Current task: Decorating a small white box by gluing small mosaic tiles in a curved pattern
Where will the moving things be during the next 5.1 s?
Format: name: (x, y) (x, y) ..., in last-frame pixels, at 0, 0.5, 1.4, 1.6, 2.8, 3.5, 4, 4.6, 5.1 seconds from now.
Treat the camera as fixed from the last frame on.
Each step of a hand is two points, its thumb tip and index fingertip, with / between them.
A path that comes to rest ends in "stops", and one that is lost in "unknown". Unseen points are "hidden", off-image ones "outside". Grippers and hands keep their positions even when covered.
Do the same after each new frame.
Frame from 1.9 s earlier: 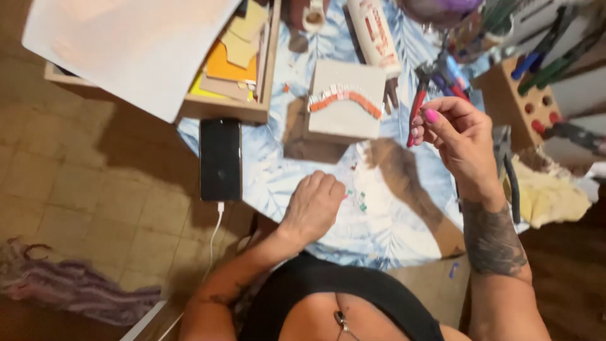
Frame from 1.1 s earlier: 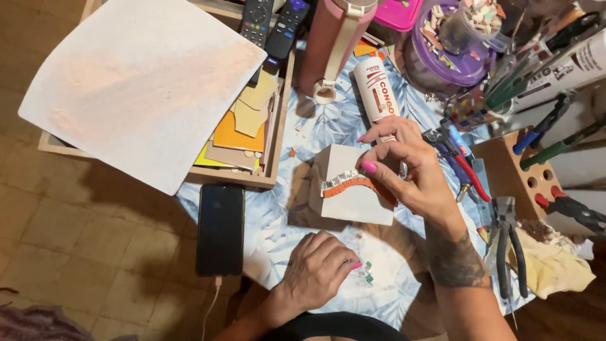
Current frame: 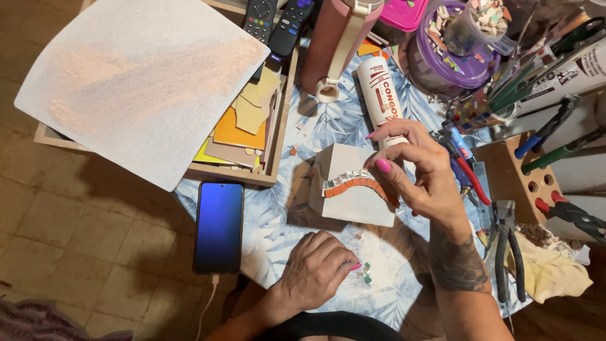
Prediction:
small mirror mosaic tile: hidden hidden hidden hidden hidden (364, 269) (365, 253) (401, 164) (372, 176)
left hand: (359, 263)/(351, 262) (359, 262)/(351, 262) (356, 262)/(349, 262) (357, 263)/(349, 263) (355, 262)/(348, 262) (364, 269)/(355, 269) (357, 256)/(366, 259) (351, 278)/(358, 261) (344, 262)/(354, 254)
right hand: (380, 159)/(371, 165) (381, 168)/(372, 172) (382, 163)/(370, 167) (380, 165)/(368, 167) (380, 171)/(368, 174) (397, 176)/(385, 175) (373, 269)/(369, 246) (408, 166)/(407, 157) (381, 175)/(384, 174)

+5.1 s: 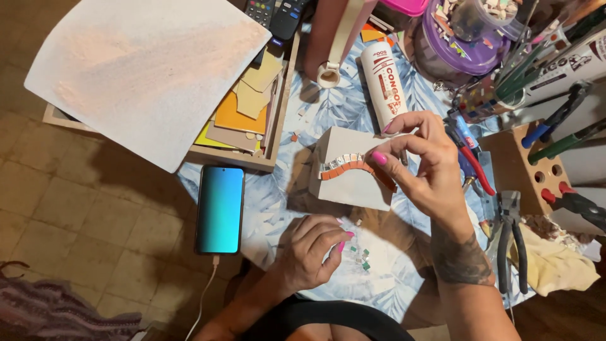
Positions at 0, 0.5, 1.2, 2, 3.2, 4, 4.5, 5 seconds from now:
small mirror mosaic tile: hidden hidden hidden hidden hidden hidden (372, 252) (374, 232)
left hand: (338, 243)/(348, 234) (337, 239)/(345, 230) (333, 237)/(343, 228) (333, 236)/(343, 227) (334, 236)/(343, 229) (334, 231)/(336, 226) (334, 229)/(336, 218) (333, 232)/(336, 221)
right hand: (376, 155)/(379, 154) (378, 148)/(377, 144) (381, 146)/(375, 146) (383, 144)/(374, 145) (379, 147)/(370, 148) (444, 175)/(440, 173) (380, 252)/(381, 247) (379, 233)/(380, 235)

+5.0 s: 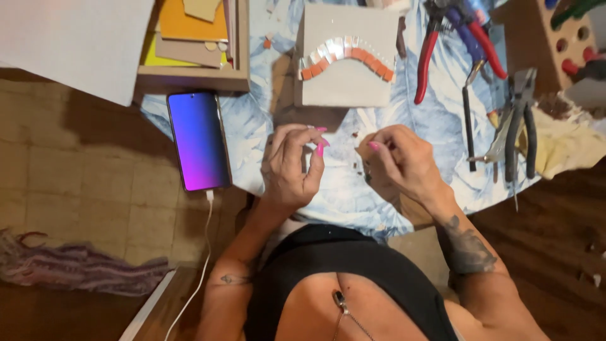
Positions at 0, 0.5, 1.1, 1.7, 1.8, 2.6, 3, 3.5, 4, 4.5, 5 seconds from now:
small mirror mosaic tile: (368, 144) (352, 166) (405, 116) (358, 40) (356, 43) (358, 43) hidden hidden hidden hidden hidden
small mirror mosaic tile: hidden hidden hidden hidden hidden hidden hidden hidden (370, 164) (389, 144) (353, 137)
left hand: (321, 147)/(322, 134) (320, 146)/(322, 132) (316, 148)/(320, 136) (316, 146)/(320, 130) (317, 147)/(322, 130) (317, 146)/(322, 131) (315, 145)/(321, 130) (326, 142)/(329, 130) (326, 145)/(330, 131) stops
right hand: (374, 144)/(375, 145) (355, 168)/(358, 161) (402, 118)/(406, 113) (364, 32)/(367, 35) (363, 34)/(369, 36) (377, 19)/(365, 32) (412, 24)/(401, 29) (375, 175)/(376, 168) (374, 160)/(377, 159) (394, 144)/(388, 145) (356, 139)/(358, 130)

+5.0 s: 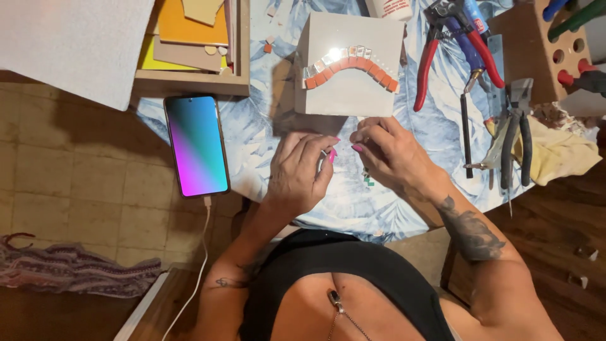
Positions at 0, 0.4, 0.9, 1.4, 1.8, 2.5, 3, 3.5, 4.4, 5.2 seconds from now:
small mirror mosaic tile: (353, 144) (409, 117) (398, 51) (374, 50) (370, 43) (373, 49) hidden hidden hidden hidden
small mirror mosaic tile: hidden hidden hidden hidden hidden hidden (364, 135) (386, 112) (377, 56) (379, 62)
left hand: (330, 153)/(336, 139) (353, 147)/(354, 130) (351, 147)/(355, 138) (357, 152)/(360, 149) (355, 155)/(359, 150) (376, 163)/(371, 164) (348, 135)/(330, 132) (364, 149)/(338, 138) (338, 167)/(329, 159) (335, 165)/(329, 159)
right hand: (356, 146)/(359, 136) (408, 120)/(412, 108) (394, 53)/(403, 41) (373, 49)/(383, 39) (380, 38)/(378, 33) (386, 45)/(382, 40) (369, 143)/(379, 113) (390, 104)/(389, 101) (385, 54)/(385, 50) (394, 65)/(391, 63)

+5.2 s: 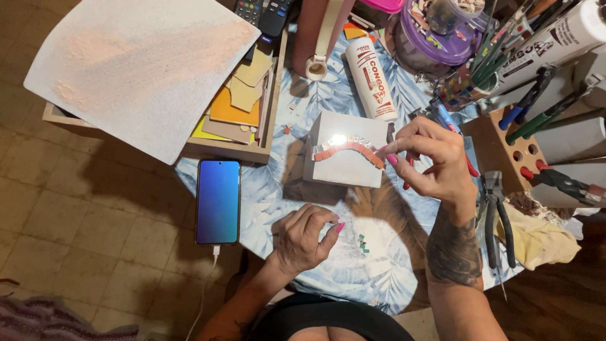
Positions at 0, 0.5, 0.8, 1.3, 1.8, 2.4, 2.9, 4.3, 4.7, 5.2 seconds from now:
small mirror mosaic tile: hidden hidden hidden hidden hidden hidden hidden (407, 161) (385, 152) (380, 152)
left hand: (341, 225)/(335, 220) (339, 223)/(335, 219) (339, 222)/(334, 219) (338, 222)/(335, 219) (338, 222)/(334, 219) (338, 222)/(334, 219) (334, 215)/(331, 213) stops
right hand: (386, 154)/(385, 152) (383, 149)/(381, 145) (387, 149)/(387, 145) (388, 147)/(385, 146) (389, 152)/(385, 153) (388, 150)/(385, 151) (419, 133)/(409, 128) (415, 155)/(415, 156) (390, 145)/(390, 151) (387, 147)/(384, 155)

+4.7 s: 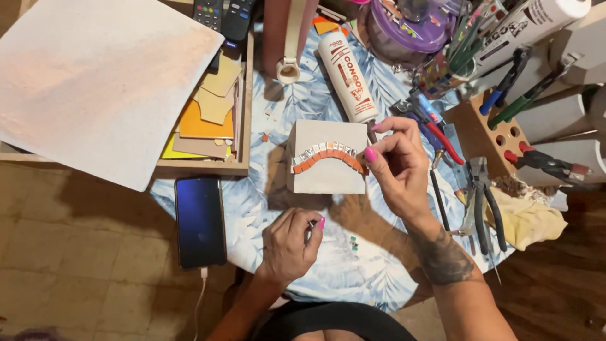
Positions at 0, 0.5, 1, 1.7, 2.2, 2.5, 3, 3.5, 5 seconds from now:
small white box with mosaic arc: (329, 157) (329, 157) (329, 157) (329, 157) (321, 155) (320, 153) (319, 156) (327, 164) (332, 181)
left hand: (320, 220)/(319, 220) (319, 219)/(315, 220) (318, 220)/(316, 218) (334, 222)/(267, 149) (341, 204)/(299, 116) (338, 199)/(301, 117) (333, 204)/(295, 126) (337, 212)/(298, 128) (338, 237)/(303, 145)
right hand: (366, 150)/(367, 155) (364, 151)/(362, 159) (377, 143)/(367, 144) (372, 204)/(374, 203) (399, 233)/(401, 231) (457, 250)/(456, 249) (497, 284)/(504, 274) (492, 283)/(493, 277) (603, 297)/(580, 298)

